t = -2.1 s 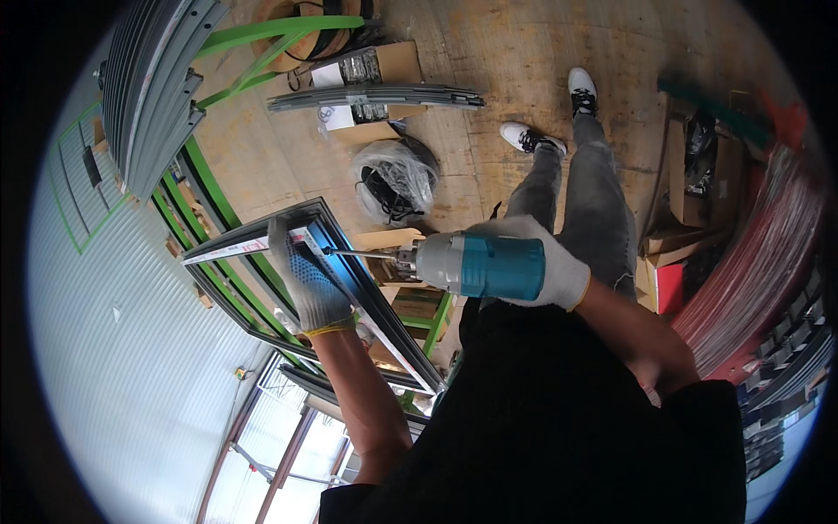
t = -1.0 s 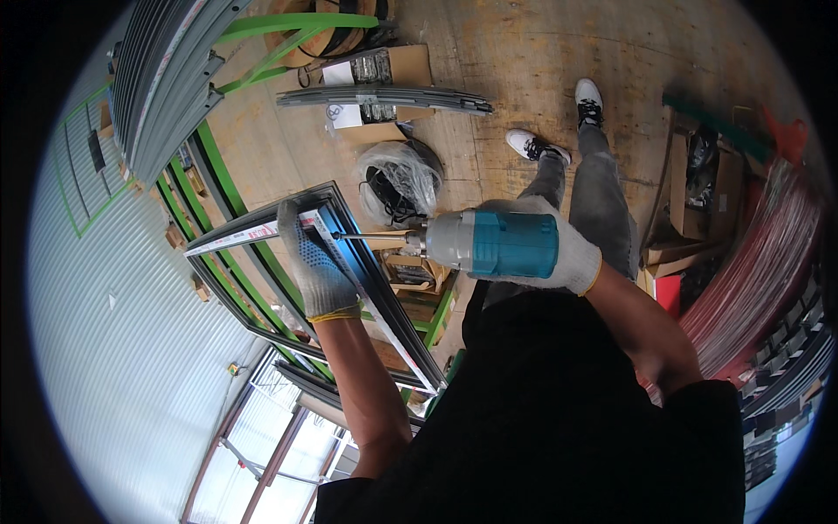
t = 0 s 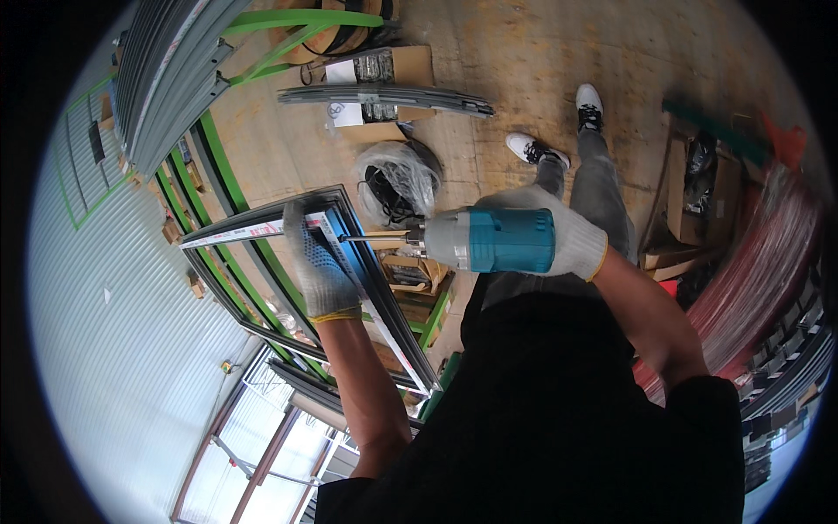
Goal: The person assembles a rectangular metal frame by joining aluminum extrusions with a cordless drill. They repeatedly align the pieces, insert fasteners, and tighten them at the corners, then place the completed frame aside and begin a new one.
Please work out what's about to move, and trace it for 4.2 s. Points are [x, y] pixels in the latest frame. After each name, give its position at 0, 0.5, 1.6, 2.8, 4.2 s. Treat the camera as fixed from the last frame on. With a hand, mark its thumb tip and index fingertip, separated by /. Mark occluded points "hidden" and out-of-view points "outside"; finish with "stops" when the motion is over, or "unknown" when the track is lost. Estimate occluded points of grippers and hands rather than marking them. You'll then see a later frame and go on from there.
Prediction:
teal cordless drill: [492, 241] [526, 242] [485, 44] outside [404, 72]
rectangular aluminum frame: [309, 288] [294, 290] [299, 290] [299, 290] [328, 310]
left hand: [287, 207]/[308, 194] [295, 206]/[320, 195] [364, 282]/[385, 249] [406, 220]/[420, 196] [416, 245]/[435, 228]
right hand: [490, 261]/[471, 223] [515, 236]/[499, 210] [499, 99]/[444, 79] [496, 20]/[450, 29] [440, 88]/[398, 110]

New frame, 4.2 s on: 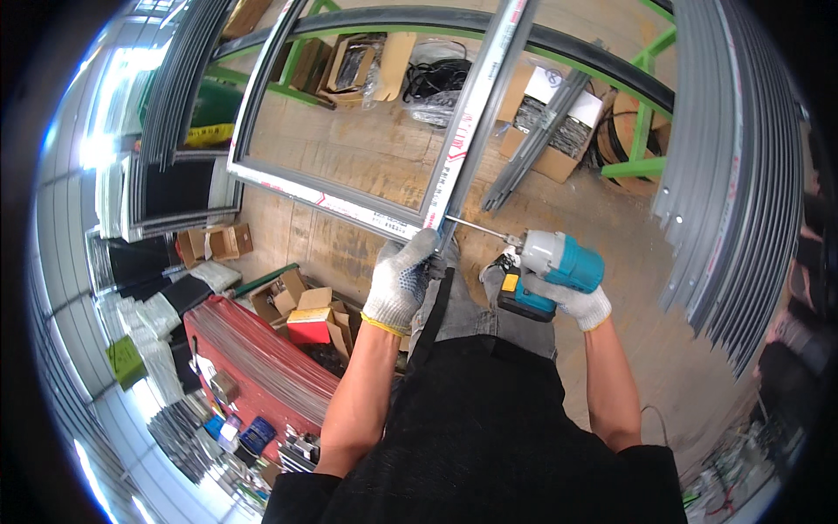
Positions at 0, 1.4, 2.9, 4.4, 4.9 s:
teal cordless drill: [553, 269] [582, 257] [567, 259] [551, 275] [452, 331]
rectangular aluminum frame: [373, 85] [366, 113] [371, 108] [358, 54] [362, 57]
left hand: [427, 229]/[431, 233] [442, 234]/[450, 243] [395, 204]/[420, 219] [290, 216]/[302, 240] [401, 187]/[391, 184]
right hand: [529, 283]/[532, 242] [550, 277]/[556, 243] [536, 276]/[537, 250] [521, 285]/[540, 252] [421, 309]/[454, 307]

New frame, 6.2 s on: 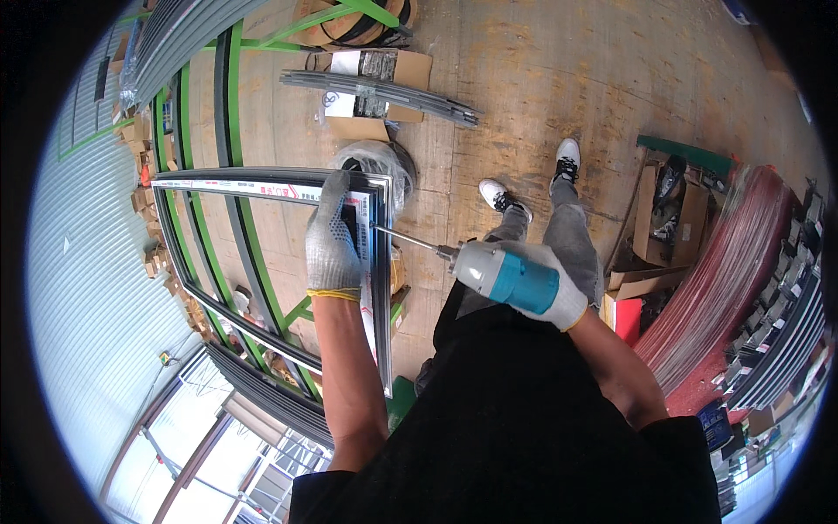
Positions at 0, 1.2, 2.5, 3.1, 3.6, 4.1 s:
teal cordless drill: [505, 276] [597, 242] [596, 309] [566, 366] [552, 378] [539, 388]
left hand: [337, 175]/[353, 174] [296, 245]/[316, 260] [388, 331]/[401, 332] [423, 371]/[430, 354] [395, 371]/[411, 358] [410, 379]/[422, 363]
right hand: [495, 290]/[484, 257] [577, 251]/[573, 224] [574, 316]/[578, 300] [540, 371]/[541, 363] [538, 385]/[534, 365] [529, 399]/[525, 370]

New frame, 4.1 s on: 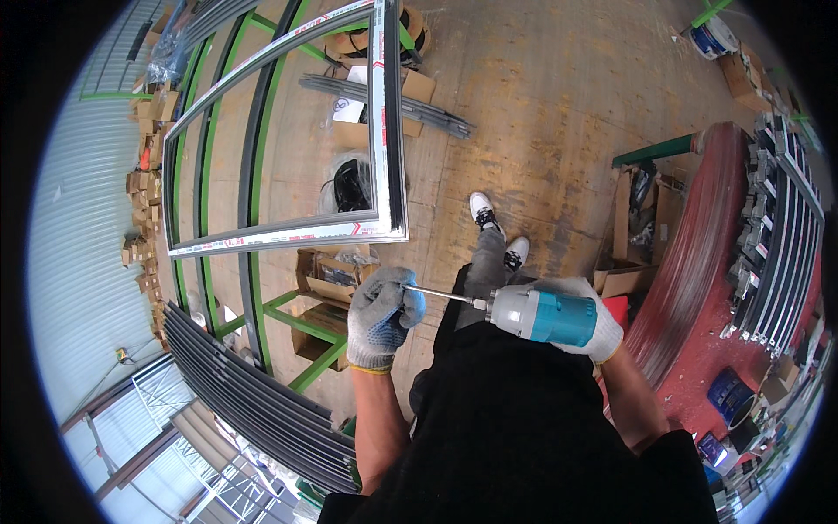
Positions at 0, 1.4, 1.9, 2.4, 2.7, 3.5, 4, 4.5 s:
teal cordless drill: [543, 316] [499, 211] [497, 210] [521, 203] [543, 193] [561, 191] [597, 224] [537, 318]
rectangular aluminum frame: [281, 144] [286, 142] [282, 140] [276, 155] [287, 166] [291, 162] [283, 132] [283, 132]
left hand: [393, 289]/[408, 277] [366, 226]/[389, 238] [363, 232]/[387, 237] [384, 226]/[404, 233] [396, 217]/[417, 227] [393, 214]/[416, 219] [401, 237]/[415, 232] [381, 224]/[387, 230]
right hand: [534, 331]/[525, 296] [486, 241]/[485, 217] [486, 241]/[481, 202] [503, 233]/[492, 191] [522, 220]/[515, 193] [541, 215]/[534, 185] [574, 236]/[580, 211] [504, 305]/[525, 292]

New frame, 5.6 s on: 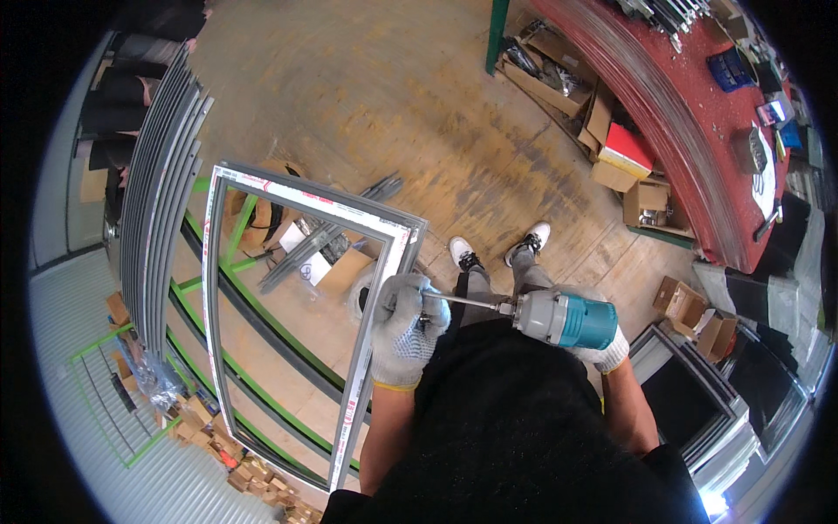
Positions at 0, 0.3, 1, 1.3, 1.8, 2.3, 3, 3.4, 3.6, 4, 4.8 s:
teal cordless drill: [564, 321] [542, 317] [477, 340] [469, 338] [463, 328] [474, 307] [500, 300] [550, 297] [564, 297] [570, 297] [568, 200]
rectangular aluminum frame: [304, 314] [304, 314] [276, 311] [275, 308] [280, 302] [287, 304] [298, 298] [303, 288] [302, 289] [298, 287] [294, 285]
left hand: [407, 285]/[424, 284] [380, 281]/[386, 298] [307, 225]/[317, 235] [317, 216]/[325, 216] [330, 206]/[335, 205] [347, 214]/[350, 215] [357, 213]/[362, 214] [329, 214]/[362, 221] [334, 221]/[358, 218] [343, 227]/[372, 236] [355, 227]/[377, 235]
right hand: [550, 332]/[543, 308] [529, 322]/[523, 300] [474, 341]/[464, 312] [467, 336]/[458, 308] [459, 318]/[458, 303] [467, 317]/[459, 292] [482, 314]/[471, 295] [530, 309]/[526, 289] [548, 313]/[544, 296] [549, 313]/[548, 289] [556, 232]/[541, 206]

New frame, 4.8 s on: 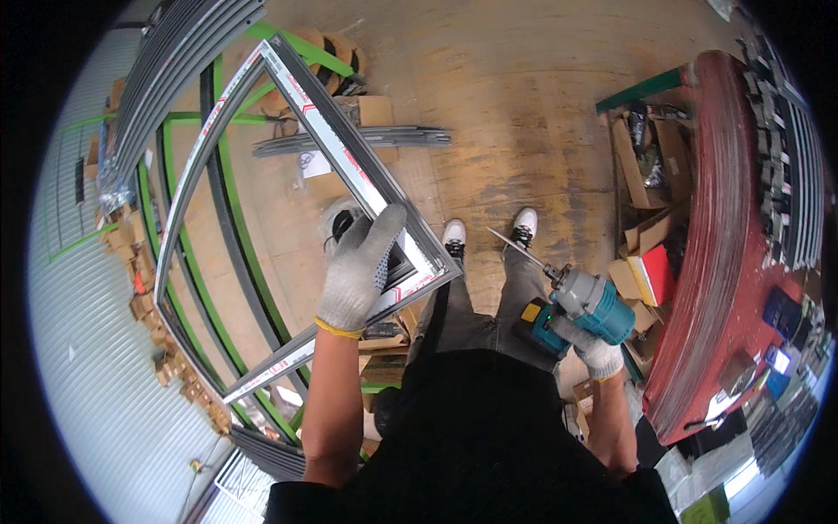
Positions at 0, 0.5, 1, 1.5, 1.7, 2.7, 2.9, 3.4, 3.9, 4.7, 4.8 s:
teal cordless drill: [587, 309] [612, 242] [537, 242] [447, 274] [451, 281] [499, 289] [474, 278] [713, 432] [793, 379] [780, 367] hidden
rectangular aluminum frame: [288, 229] [266, 241] [260, 260] [268, 258] [272, 257] [282, 256] [291, 250] [319, 216] [371, 200] [239, 278] [251, 279]
left hand: [389, 211]/[405, 223] [301, 235]/[323, 258] [371, 271]/[357, 273] [424, 318]/[395, 295] [420, 326]/[393, 303] [435, 285]/[426, 269] [418, 272]/[404, 258] [310, 228]/[315, 250] [499, 295]/[498, 315] [374, 281]/[399, 265] [384, 271]/[401, 267]
right hand: [556, 324]/[563, 295] [590, 265]/[588, 240] [573, 232]/[573, 214] [505, 272]/[523, 251] [502, 278]/[527, 259] [496, 292]/[518, 271] [486, 292]/[500, 273] [672, 357]/[696, 350] [771, 306]/[777, 307] [589, 208]/[591, 187] [532, 182]/[528, 157]

